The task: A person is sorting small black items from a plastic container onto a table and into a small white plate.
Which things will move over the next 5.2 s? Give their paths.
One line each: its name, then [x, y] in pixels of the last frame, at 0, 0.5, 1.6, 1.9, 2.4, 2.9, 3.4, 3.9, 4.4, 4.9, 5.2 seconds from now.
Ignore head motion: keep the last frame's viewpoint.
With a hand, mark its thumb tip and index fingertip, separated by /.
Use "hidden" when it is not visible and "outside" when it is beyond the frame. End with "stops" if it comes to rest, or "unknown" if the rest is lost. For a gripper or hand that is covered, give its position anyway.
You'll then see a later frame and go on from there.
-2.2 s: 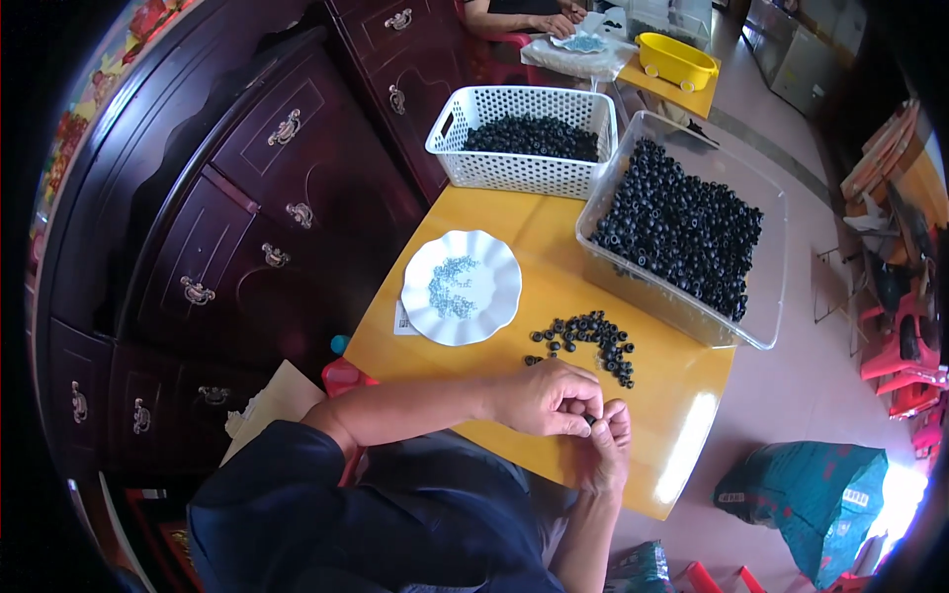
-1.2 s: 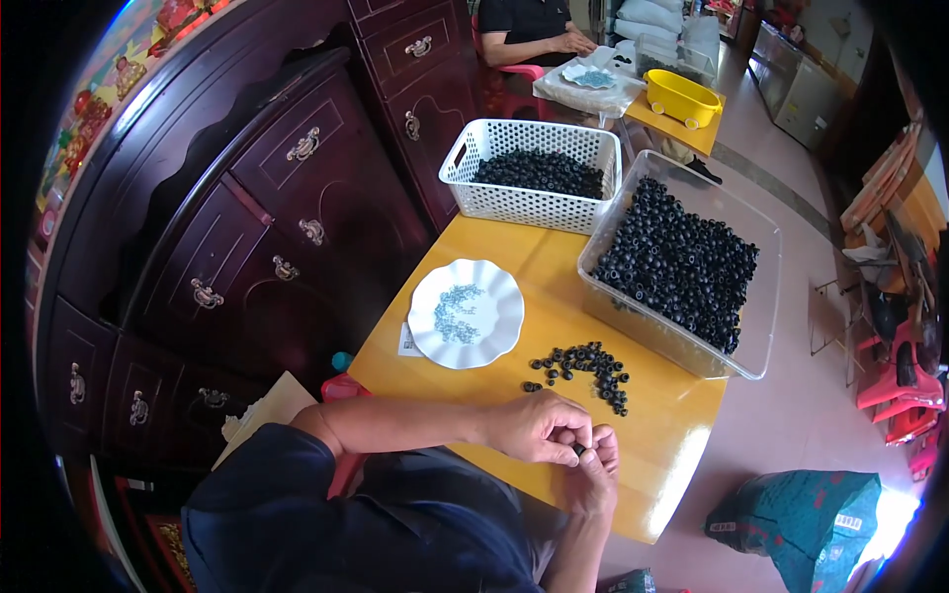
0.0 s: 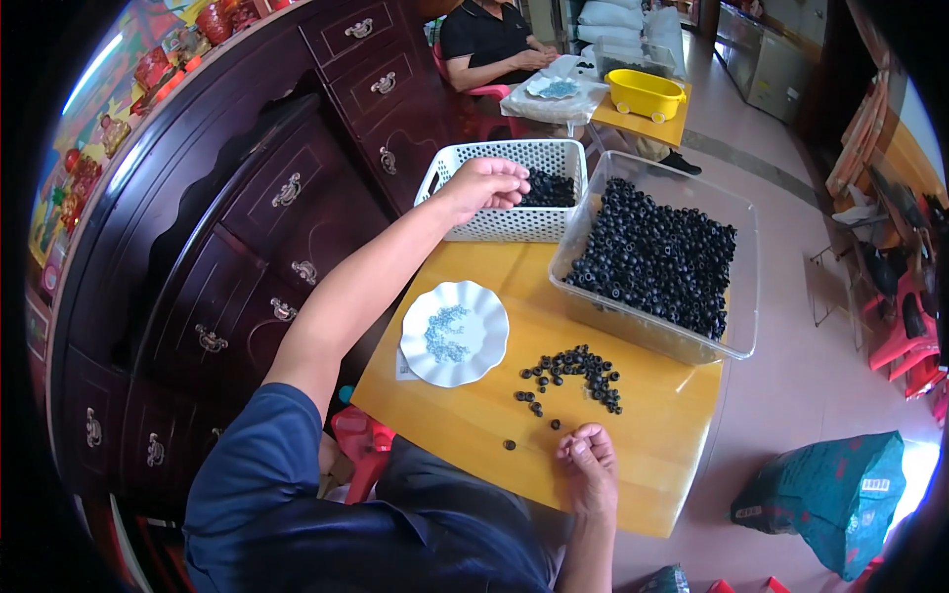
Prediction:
small black plastic ring: hidden hidden [598, 395] [586, 426] [586, 429] [583, 427] [577, 429] [605, 428] stops
left hand: [516, 181]/[524, 178] [559, 383]/[565, 378] [592, 400]/[596, 394] [584, 428]/[594, 424] [582, 432]/[600, 424] [578, 424]/[602, 404] [574, 425]/[591, 408] [566, 397]/[582, 380] [567, 398]/[583, 385] [582, 395]/[585, 393] [578, 396]/[577, 394]
right hand: [575, 443]/[580, 436] [571, 442]/[575, 436] [574, 439]/[576, 433] [596, 432]/[591, 422] [594, 434]/[590, 420] [590, 431]/[581, 429] [583, 432]/[576, 434] [613, 431]/[603, 433] stops

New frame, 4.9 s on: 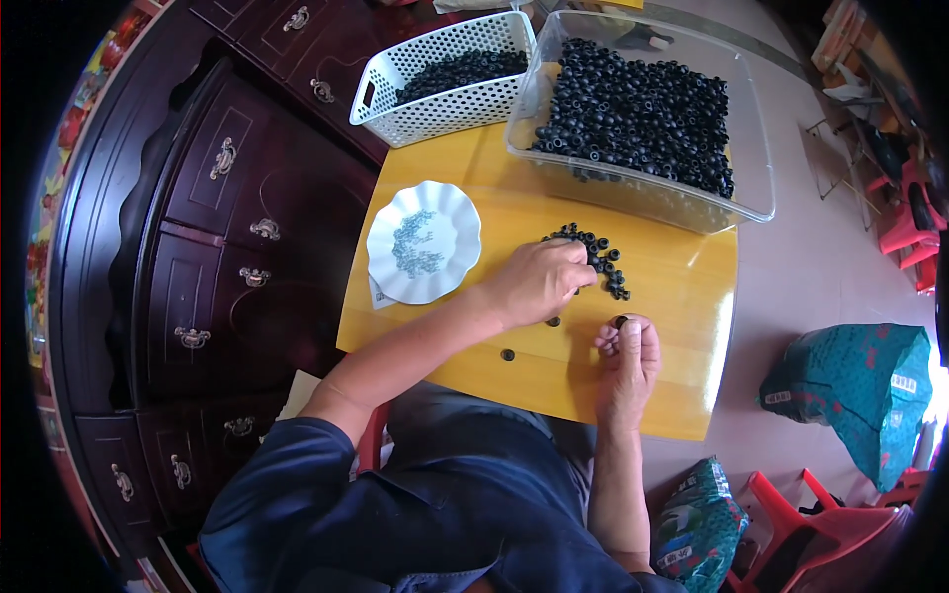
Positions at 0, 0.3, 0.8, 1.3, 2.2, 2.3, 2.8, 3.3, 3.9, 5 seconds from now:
small black plastic ring: [620, 320] [616, 320] [619, 321] [603, 322] [618, 334] [625, 328] [626, 326] [605, 326] [597, 330] [588, 338]
left hand: [581, 285]/[585, 282] [577, 287]/[575, 286] [581, 276]/[582, 274] [591, 320]/[591, 317] [574, 304]/[578, 292] [574, 299]/[578, 290] [576, 287]/[576, 283] [570, 301]/[578, 295] [578, 330]/[583, 327] [572, 344]/[574, 333]
right hand: [632, 322]/[619, 326] [625, 324]/[614, 323] [632, 324]/[618, 324] [616, 324]/[600, 325] [630, 334]/[607, 334] [638, 332]/[616, 330] [642, 328]/[622, 324] [621, 326]/[600, 325] [611, 325]/[593, 328] [600, 333]/[582, 334]

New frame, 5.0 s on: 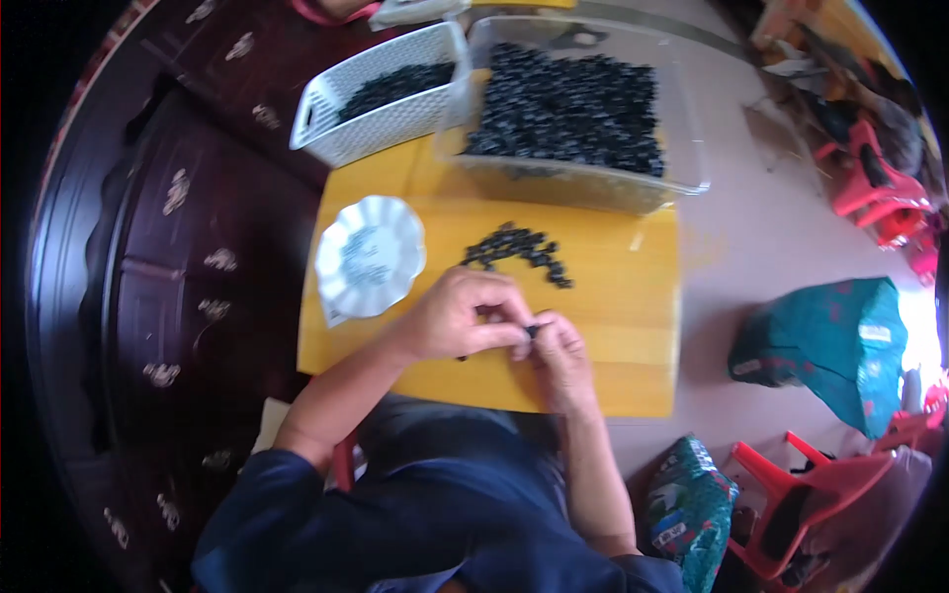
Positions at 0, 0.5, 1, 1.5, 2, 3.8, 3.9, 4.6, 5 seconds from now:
small black plastic ring: [532, 331] [501, 351] [484, 362] [461, 382] [466, 366] hidden hidden hidden hidden
left hand: [516, 338]/[517, 327] [498, 372]/[511, 348] [489, 383]/[490, 362] [462, 398]/[460, 382] [466, 385]/[466, 371] [468, 296]/[473, 279] [471, 298]/[475, 281] [493, 304]/[487, 302] [496, 301]/[486, 295]
right hand: [545, 325]/[527, 328] [512, 346]/[495, 350] [498, 363]/[485, 358] [476, 386]/[461, 376] [483, 372]/[462, 355] [565, 288]/[554, 282] [565, 288]/[554, 282] [514, 310]/[512, 295] [515, 311]/[517, 308]

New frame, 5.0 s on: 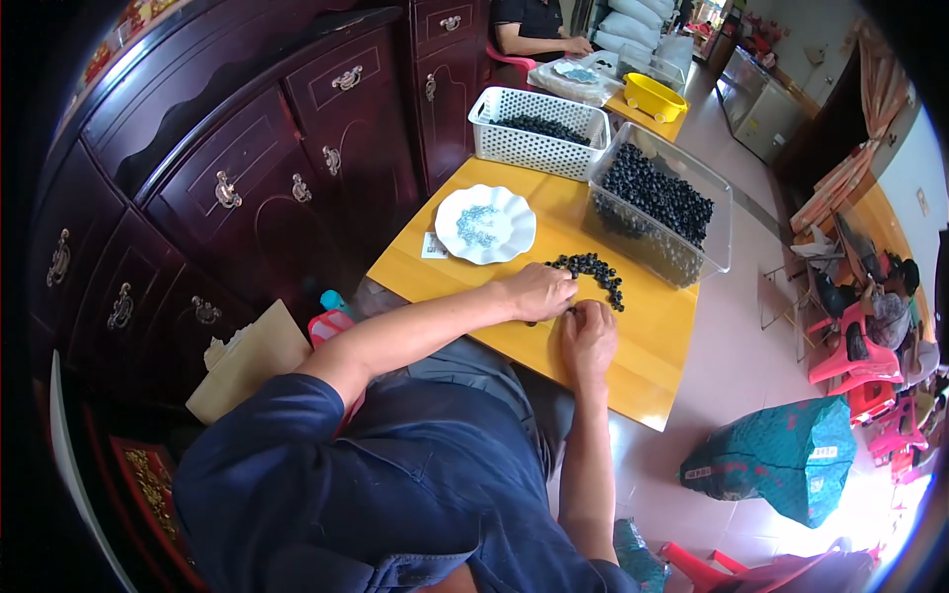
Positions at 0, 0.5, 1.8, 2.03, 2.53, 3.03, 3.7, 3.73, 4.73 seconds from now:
small black plastic ring: [572, 310] [568, 304] [595, 299] [593, 298] [573, 299] [555, 328] [551, 334] stops
left hand: [565, 302]/[559, 296] [564, 302]/[564, 297] [556, 298]/[562, 295] [557, 301]/[556, 299] [539, 288]/[545, 286] [540, 315]/[543, 311] [541, 334]/[543, 327] stops
right hand: [579, 312]/[581, 311] [570, 311]/[574, 302] [597, 302]/[599, 292] [597, 302]/[598, 293] [581, 304]/[579, 290] [565, 333]/[564, 321] [559, 340]/[556, 325] stops

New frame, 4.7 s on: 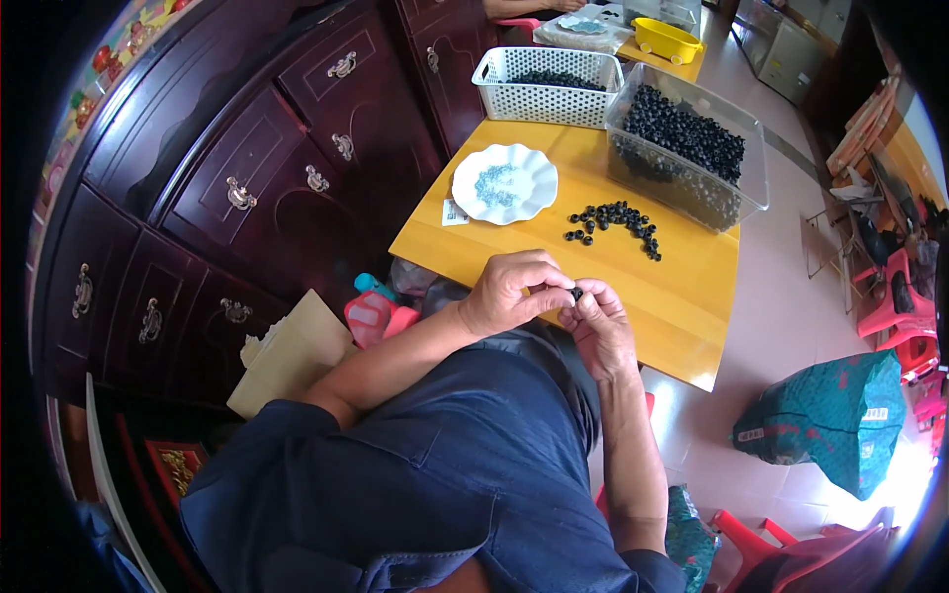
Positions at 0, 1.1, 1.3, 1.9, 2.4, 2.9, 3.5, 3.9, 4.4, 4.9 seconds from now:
small black plastic ring: [575, 294] [572, 297] [572, 297] [572, 295] [568, 294] [570, 294] [564, 303] [564, 303] [570, 320] [571, 323]
left hand: [566, 298]/[564, 288] [563, 305]/[562, 292] [564, 306]/[559, 293] [559, 302]/[562, 290] [555, 294]/[559, 286] [557, 296]/[558, 287] [562, 319]/[572, 293] [559, 314]/[564, 301] [565, 327]/[571, 315] [566, 344]/[575, 325]

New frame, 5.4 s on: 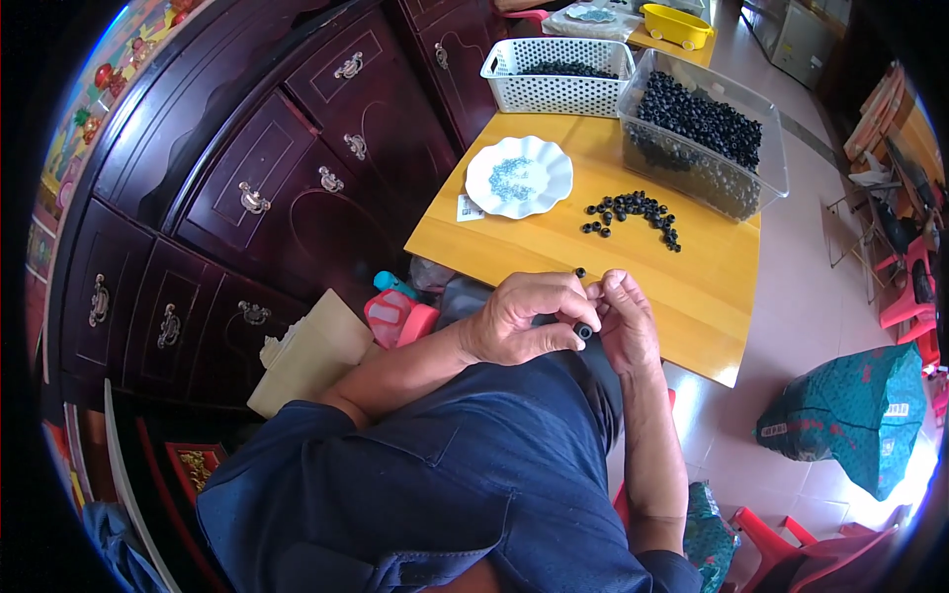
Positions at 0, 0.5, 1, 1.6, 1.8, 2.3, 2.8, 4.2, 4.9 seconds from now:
small black plastic ring: [583, 331] [581, 298] [563, 143] hidden hidden hidden hidden hidden hidden
left hand: [584, 342]/[588, 329] [575, 308]/[584, 296] [559, 152]/[563, 141] [566, 109]/[568, 104] [528, 181]/[529, 174] [521, 208]/[519, 201] [521, 209]/[520, 204] [533, 193]/[529, 178] [527, 188]/[525, 180]
right hand: [613, 279]/[607, 283] [613, 280]/[608, 284] [637, 292]/[629, 295] [681, 292]/[665, 287] [640, 283]/[634, 283] [606, 254]/[607, 254] [591, 250]/[593, 250] [587, 254]/[589, 256] [617, 239]/[623, 211]

